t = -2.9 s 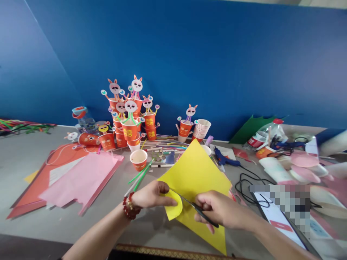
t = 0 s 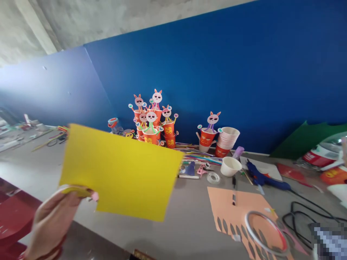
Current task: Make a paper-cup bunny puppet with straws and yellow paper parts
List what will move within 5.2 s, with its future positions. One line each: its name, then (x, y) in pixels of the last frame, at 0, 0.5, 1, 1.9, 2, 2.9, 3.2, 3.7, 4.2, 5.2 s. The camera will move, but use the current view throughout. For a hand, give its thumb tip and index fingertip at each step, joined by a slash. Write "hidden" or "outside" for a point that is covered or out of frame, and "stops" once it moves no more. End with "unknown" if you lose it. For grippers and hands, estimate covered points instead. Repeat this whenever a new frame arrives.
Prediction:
small round yellow paper cutout: hidden (85, 188) (136, 196) (190, 189) (187, 186) (181, 184) stops
black-handled scissors: hidden hidden (232, 220) (210, 191) (202, 195) (195, 202) stops

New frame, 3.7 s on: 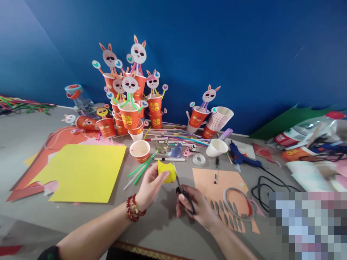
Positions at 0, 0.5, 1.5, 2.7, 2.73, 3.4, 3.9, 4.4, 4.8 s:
right hand: (178, 194)/(181, 202) (178, 193)/(181, 202) (179, 194)/(183, 203) (181, 193)/(187, 201) stops

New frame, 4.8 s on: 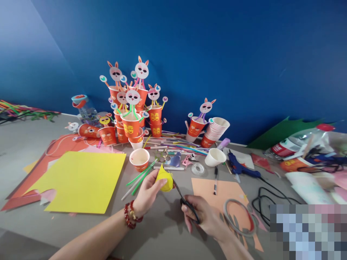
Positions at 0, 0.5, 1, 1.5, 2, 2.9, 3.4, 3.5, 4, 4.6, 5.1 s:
small round yellow paper cutout: (165, 180) (164, 180) (167, 185) (167, 184) (167, 184) (166, 184) (166, 182) (166, 182) (165, 182) (169, 187) (168, 186)
left hand: (167, 178)/(170, 175) (165, 177)/(167, 177) (172, 184)/(172, 185) (171, 183)/(173, 185) (171, 183)/(171, 186) (170, 183)/(171, 185) (169, 182)/(170, 184) (169, 182)/(170, 184) (168, 180)/(168, 181) (172, 185)/(171, 190) (173, 185)/(170, 187)

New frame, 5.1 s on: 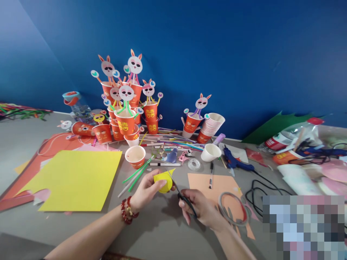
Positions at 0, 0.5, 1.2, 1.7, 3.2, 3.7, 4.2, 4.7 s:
left hand: (168, 180)/(166, 183) (167, 179)/(166, 183) (167, 181)/(166, 185) (168, 181)/(165, 184) (168, 182)/(168, 188) (168, 182)/(168, 187) (167, 180)/(168, 185) (169, 183)/(169, 191)

